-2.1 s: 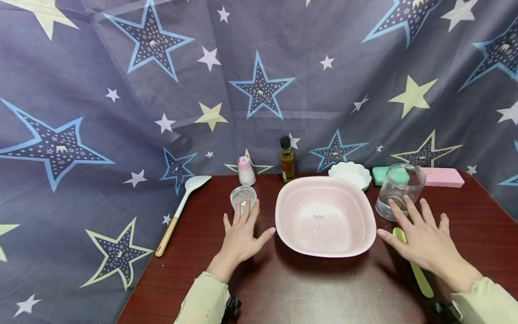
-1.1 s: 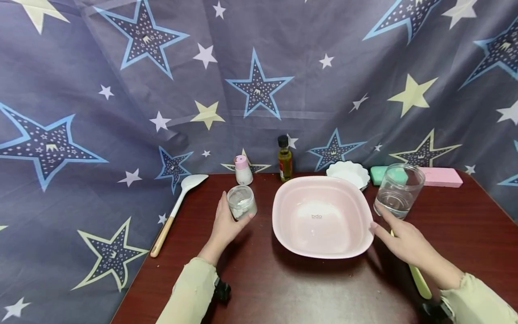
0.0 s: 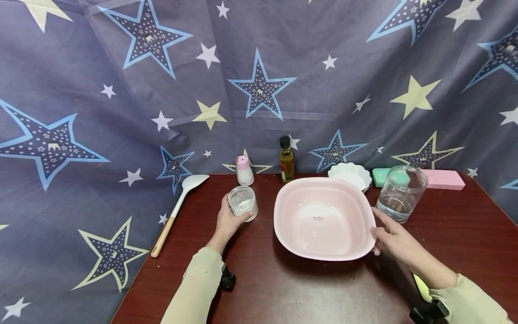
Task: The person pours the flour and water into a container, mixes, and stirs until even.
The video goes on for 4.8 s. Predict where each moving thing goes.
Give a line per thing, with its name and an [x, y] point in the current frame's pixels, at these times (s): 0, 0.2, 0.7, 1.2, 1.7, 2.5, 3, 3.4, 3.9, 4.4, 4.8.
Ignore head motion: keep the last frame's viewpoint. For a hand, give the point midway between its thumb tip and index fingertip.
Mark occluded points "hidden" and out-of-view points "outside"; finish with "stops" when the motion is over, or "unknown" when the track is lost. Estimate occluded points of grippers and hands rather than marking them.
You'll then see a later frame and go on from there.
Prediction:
small clear jar of flour: [243, 203] [243, 203] [243, 199] [262, 190] [290, 190] [306, 196] [310, 198] [313, 200] [314, 206] [315, 209] [314, 212]
left hand: [236, 202] [238, 204] [238, 199] [257, 192] [281, 191] [294, 192] [300, 187] [305, 188] [310, 193] stops

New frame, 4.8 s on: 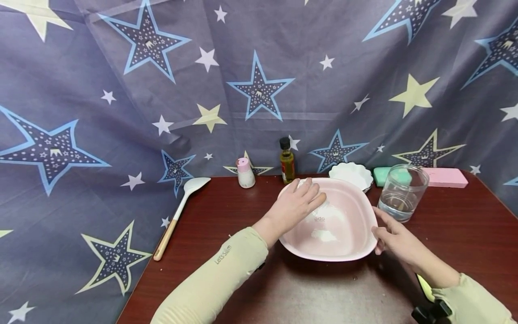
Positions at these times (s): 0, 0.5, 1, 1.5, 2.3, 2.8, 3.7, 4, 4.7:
small clear jar of flour: [314, 212] [313, 217] [314, 220] [314, 212] [278, 182] [253, 192] [247, 205] stops
left hand: [311, 197] [310, 198] [311, 200] [308, 199] [273, 184] [247, 192] [235, 205] [231, 202] [277, 223]

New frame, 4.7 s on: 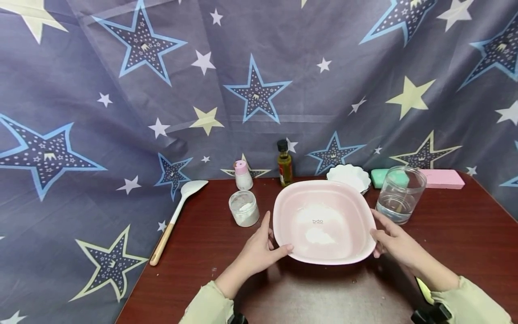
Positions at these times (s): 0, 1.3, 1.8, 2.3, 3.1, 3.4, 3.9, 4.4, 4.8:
large clear glass cup: [401, 194] [401, 194] [400, 195] [400, 195] [402, 196] [402, 191] [388, 187] [376, 190] [368, 192]
right hand: [362, 219] [409, 194] [397, 190] [397, 187] [397, 189] [396, 188] [382, 190] [375, 193] [367, 193]

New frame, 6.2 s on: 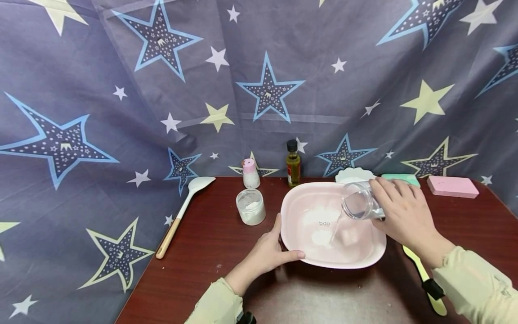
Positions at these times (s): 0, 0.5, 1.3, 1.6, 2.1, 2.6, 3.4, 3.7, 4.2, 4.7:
large clear glass cup: [364, 200] [362, 198] [360, 197] [361, 198] [362, 198] [362, 197] [361, 196] [363, 196] [391, 181] [415, 198]
right hand: [366, 198] [365, 197] [363, 195] [363, 195] [364, 195] [365, 194] [365, 193] [366, 192] [384, 185] [410, 191]

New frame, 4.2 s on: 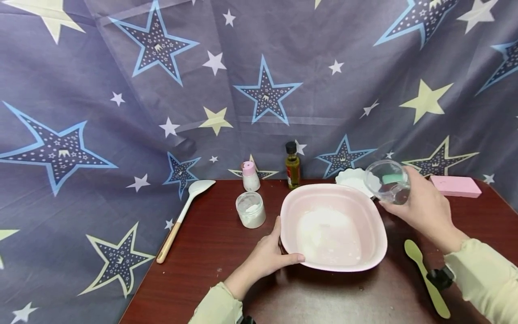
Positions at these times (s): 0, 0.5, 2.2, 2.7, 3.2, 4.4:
large clear glass cup: [388, 183] [414, 200] stops
yellow plastic spoon: [426, 276] [426, 276] [426, 276] [423, 275] [440, 253] [373, 218]
right hand: [383, 186] [410, 192] [430, 297] [429, 300] [442, 273] [384, 220]

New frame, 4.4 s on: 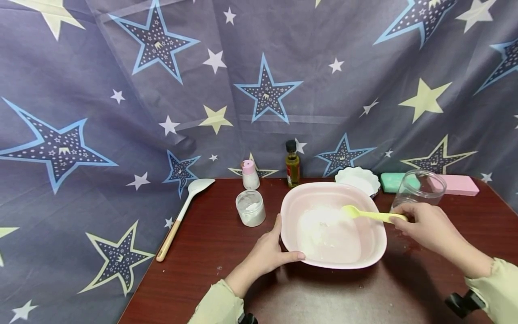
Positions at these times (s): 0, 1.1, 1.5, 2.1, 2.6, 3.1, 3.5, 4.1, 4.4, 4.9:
yellow plastic spoon: [373, 215] [363, 236] [351, 236] [334, 228] [342, 217] [360, 219] [369, 227] [350, 234] [342, 232] [334, 227]
right hand: [383, 218] [365, 228] [352, 229] [337, 222] [344, 214] [362, 214] [371, 219] [352, 228] [346, 226] [340, 222]

